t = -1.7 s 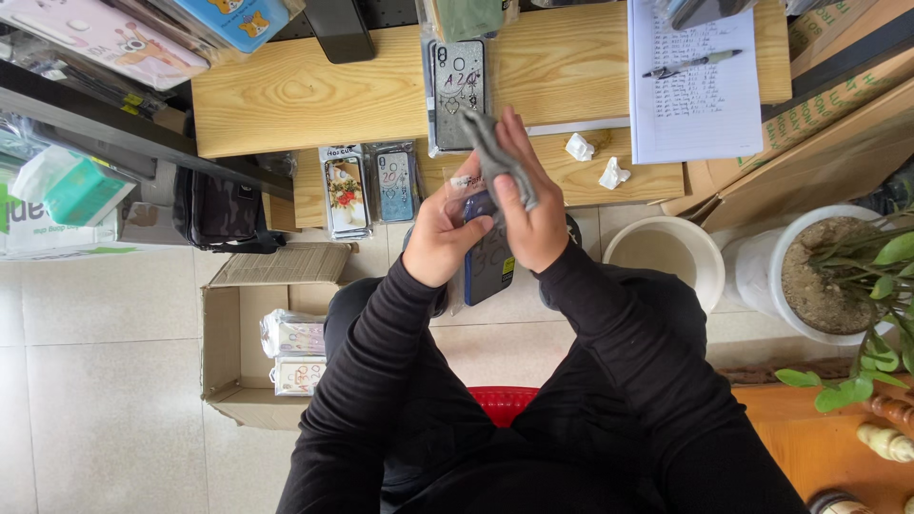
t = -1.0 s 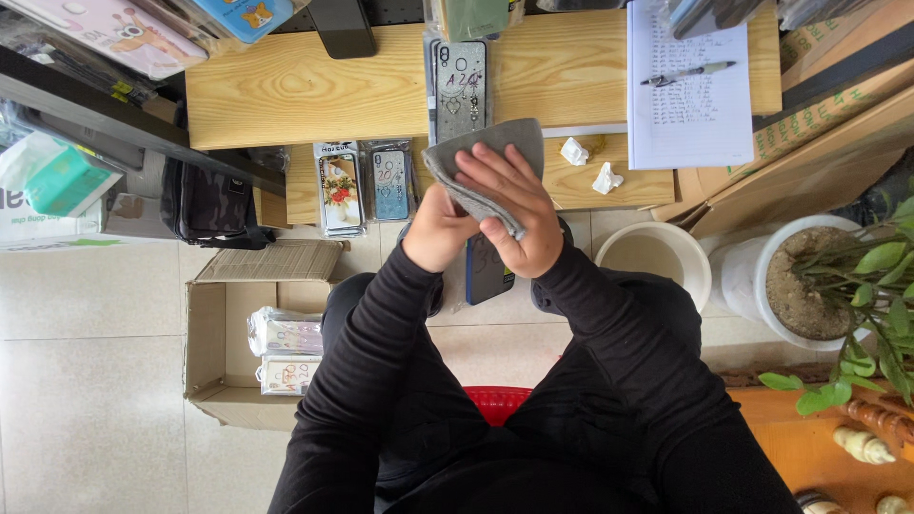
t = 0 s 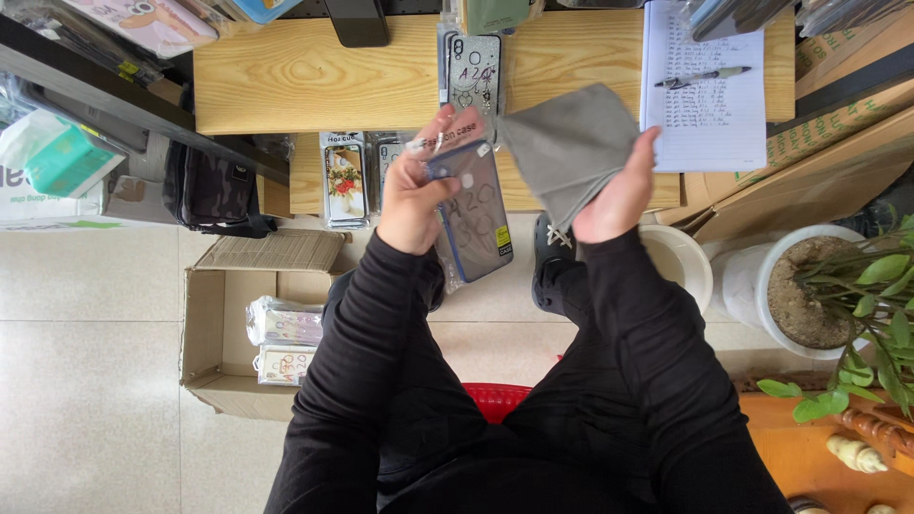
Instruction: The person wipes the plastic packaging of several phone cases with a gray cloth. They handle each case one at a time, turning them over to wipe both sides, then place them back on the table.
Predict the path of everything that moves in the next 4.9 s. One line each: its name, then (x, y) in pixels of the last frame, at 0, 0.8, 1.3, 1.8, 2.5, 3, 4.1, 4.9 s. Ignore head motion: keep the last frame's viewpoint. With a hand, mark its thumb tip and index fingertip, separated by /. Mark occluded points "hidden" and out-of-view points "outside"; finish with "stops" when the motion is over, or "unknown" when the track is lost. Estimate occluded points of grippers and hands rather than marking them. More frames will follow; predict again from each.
blue-rimmed phone case in clear plastic bag: (468, 208) (497, 233) (494, 234) (484, 268) (497, 247) (486, 243) (451, 139) (432, 131)
gray cloth: (568, 148) (517, 157) (577, 141) (497, 179) (556, 146) (498, 166) (463, 188) (539, 175)
left hand: (465, 188)/(446, 119) (494, 215)/(492, 145) (505, 213)/(499, 142) (503, 226)/(516, 210) (504, 227)/(513, 160) (489, 210)/(492, 173) (421, 149)/(435, 100) (402, 135)/(408, 99)
right hand: (652, 131)/(618, 115) (516, 182)/(519, 131) (592, 180)/(556, 97) (480, 237)/(463, 179) (587, 149)/(574, 137) (500, 203)/(486, 160) (449, 255)/(429, 208) (588, 163)/(570, 152)

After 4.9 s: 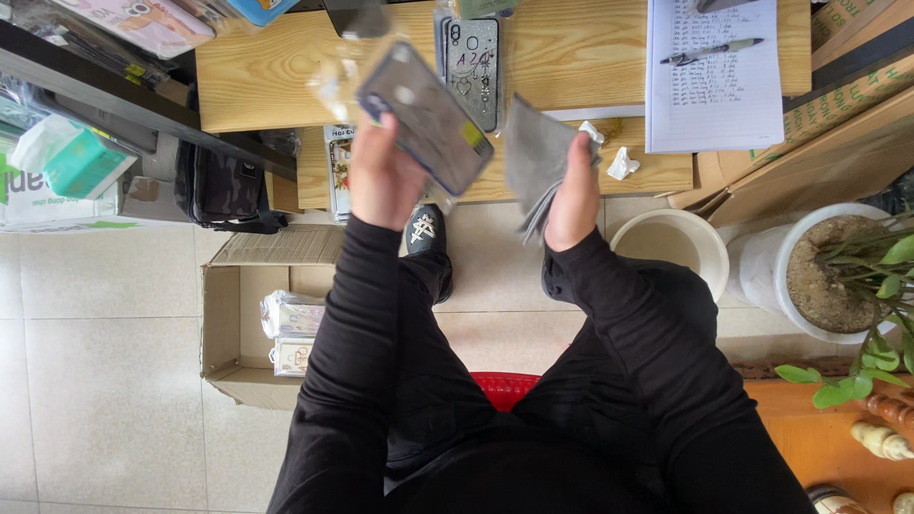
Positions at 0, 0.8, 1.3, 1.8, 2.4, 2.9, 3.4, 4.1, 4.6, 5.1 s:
blue-rimmed phone case in clear plastic bag: (424, 119) (437, 103) (425, 99) (438, 110) (384, 95) (475, 126) (448, 133) (502, 211) (520, 187) (459, 128)
gray cloth: (540, 160) (531, 162) (502, 187) (525, 174) (496, 187) (574, 126) (505, 174) (517, 138) (572, 111) (469, 193)
left hand: (393, 124)/(400, 86) (402, 130)/(400, 104) (436, 139)/(433, 133) (449, 150)/(447, 140) (396, 131)/(392, 132) (476, 167)/(443, 203) (440, 147)/(442, 135) (490, 181)/(518, 157) (514, 200)/(525, 144) (405, 138)/(451, 113)
right hand: (588, 145)/(571, 135) (566, 148)/(557, 136) (537, 185)/(521, 165) (546, 166)/(535, 139) (526, 180)/(526, 165) (590, 128)/(574, 94) (486, 202)/(488, 177) (502, 201)/(494, 128) (605, 110)/(578, 82) (435, 256)/(425, 194)

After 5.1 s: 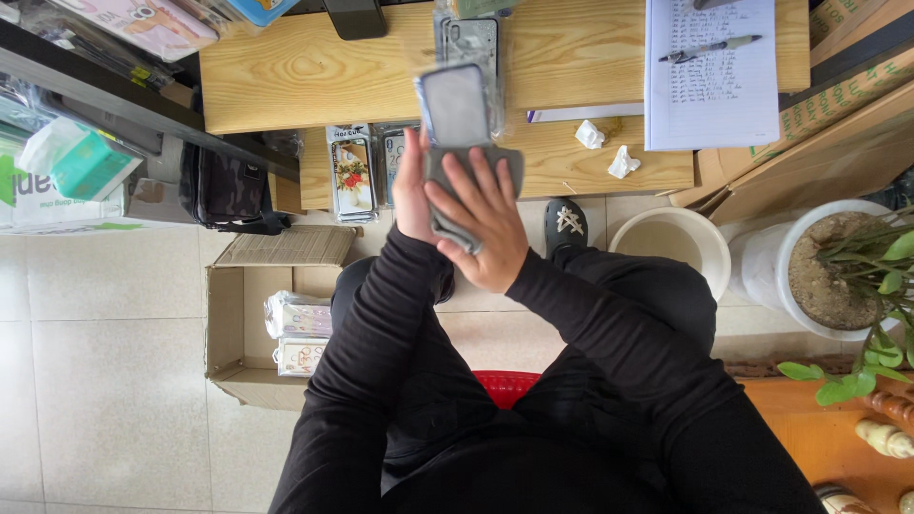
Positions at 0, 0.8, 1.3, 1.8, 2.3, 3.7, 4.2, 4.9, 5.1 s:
blue-rimmed phone case in clear plastic bag: (460, 126) (524, 193) (409, 121) (495, 164) (413, 116) (492, 161) (462, 133) (502, 201) (529, 201)
gray cloth: (470, 188) (563, 102) (473, 192) (543, 116) (522, 169) (525, 124) (545, 141) (514, 133) (550, 124)
left hand: (407, 135)/(451, 111) (516, 193)/(530, 148) (374, 120)/(428, 99) (463, 152)/(484, 125) (375, 117)/(409, 96) (468, 154)/(491, 123) (433, 127)/(440, 92) (491, 170)/(527, 155) (545, 208)/(547, 155)
right hand: (437, 252)/(427, 191) (604, 100)/(563, 85) (467, 224)/(470, 174) (538, 135)/(536, 82) (513, 221)/(511, 156) (518, 155)/(519, 104) (527, 206)/(509, 125) (509, 173)/(504, 111) (553, 141)/(536, 91)

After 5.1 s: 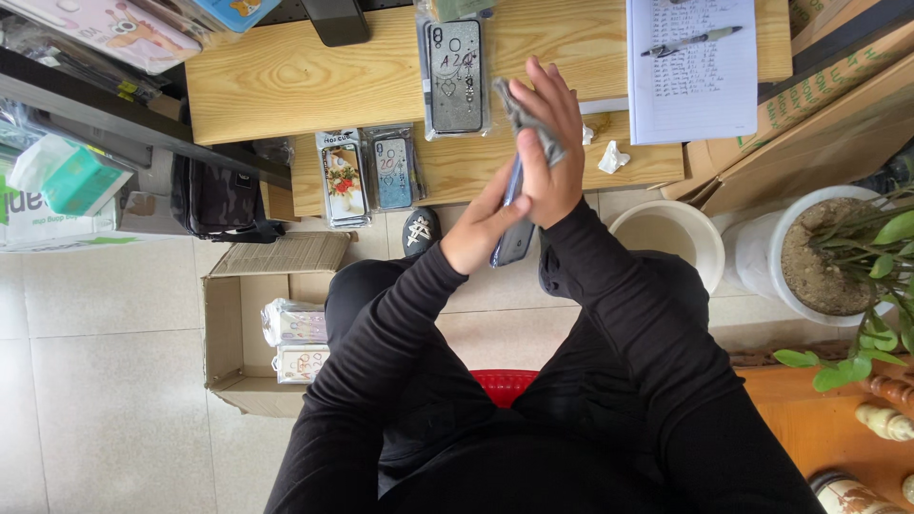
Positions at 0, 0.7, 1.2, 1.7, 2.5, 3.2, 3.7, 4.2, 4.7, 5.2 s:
blue-rimmed phone case in clear plastic bag: (513, 200) (422, 115) (416, 120) (452, 135) (454, 139) (428, 124) (439, 115) (409, 105) (492, 149) (436, 115)
gray cloth: (528, 123) (525, 146) (502, 170) (563, 115) (541, 122) (531, 147) (523, 156) (464, 160) (547, 113) (452, 196)
left hand: (528, 206)/(530, 153) (430, 142)/(404, 126) (447, 148)/(428, 123) (478, 169)/(463, 141) (483, 172)/(471, 147) (433, 161)/(431, 142) (456, 168)/(446, 126) (432, 157)/(421, 123) (487, 210)/(502, 164) (387, 140)/(418, 111)
right hand: (531, 139)/(514, 90) (564, 140)/(548, 119) (531, 165)/(512, 114) (608, 112)/(581, 80) (570, 126)/(545, 82) (494, 154)/(501, 137) (485, 155)/(499, 145) (459, 198)/(456, 149) (539, 128)/(535, 74) (438, 248)/(422, 193)

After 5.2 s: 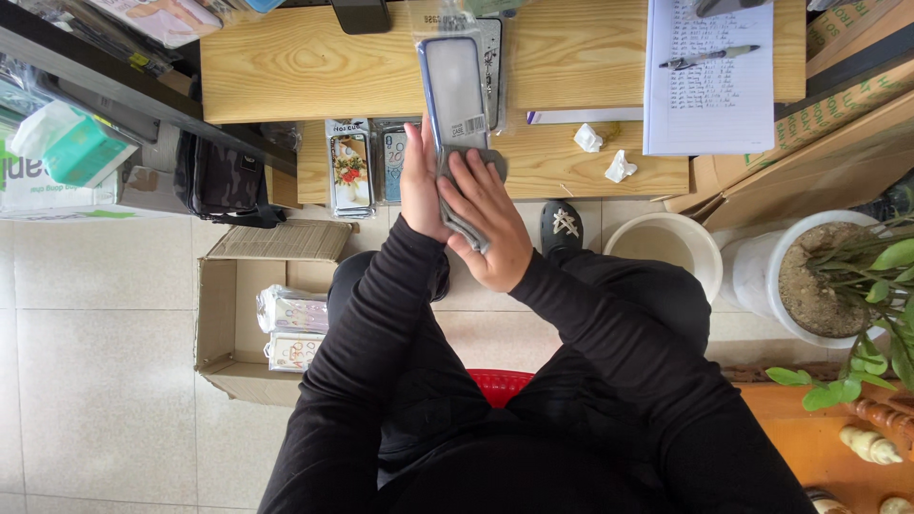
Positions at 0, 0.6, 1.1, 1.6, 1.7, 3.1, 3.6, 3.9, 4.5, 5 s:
blue-rimmed phone case in clear plastic bag: (457, 111) (539, 179) (444, 122) (514, 166) (529, 176) (495, 186) (489, 204) (487, 233) (499, 208) (490, 195)
gray cloth: (470, 193) (564, 120) (472, 211) (554, 140) (575, 137) (533, 148) (503, 145) (502, 163) (547, 148) (565, 143)
left hand: (407, 133)/(437, 107) (535, 192)/(534, 148) (428, 135)/(422, 103) (518, 178)/(505, 130) (526, 189)/(516, 135) (499, 194)/(505, 141) (492, 191)/(508, 165) (506, 198)/(518, 199) (503, 200)/(517, 158) (493, 200)/(495, 118)
right hand: (452, 243)/(440, 188) (574, 145)/(558, 87) (481, 255)/(455, 202) (578, 169)/(540, 107) (605, 159)/(572, 89) (543, 150)/(532, 116) (507, 183)/(491, 153) (487, 204)/(473, 183) (562, 145)/(536, 154) (584, 135)/(550, 123)

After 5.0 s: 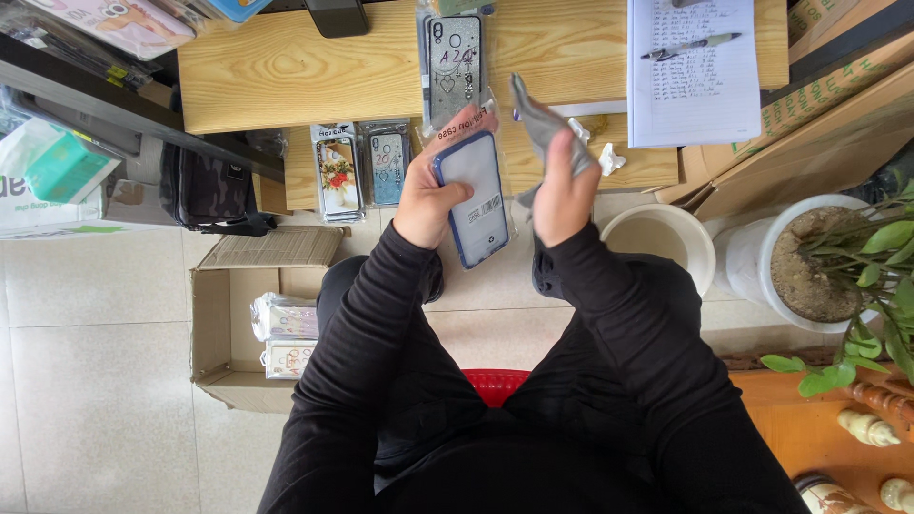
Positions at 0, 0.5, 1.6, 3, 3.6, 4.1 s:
blue-rimmed phone case in clear plastic bag: (473, 196) (482, 215) (474, 251) (467, 255) (460, 225) (466, 215)
gray cloth: (546, 140) (511, 130) (469, 165) (467, 166) (494, 151) (476, 151)
left hand: (476, 201)/(474, 117) (483, 221)/(493, 134) (475, 213)/(478, 174) (472, 213)/(474, 166) (456, 207)/(456, 121) (463, 179)/(480, 130)
right hand: (563, 132)/(530, 121) (509, 150)/(508, 105) (458, 231)/(428, 175) (453, 230)/(423, 186) (509, 180)/(479, 148) (493, 198)/(466, 142)

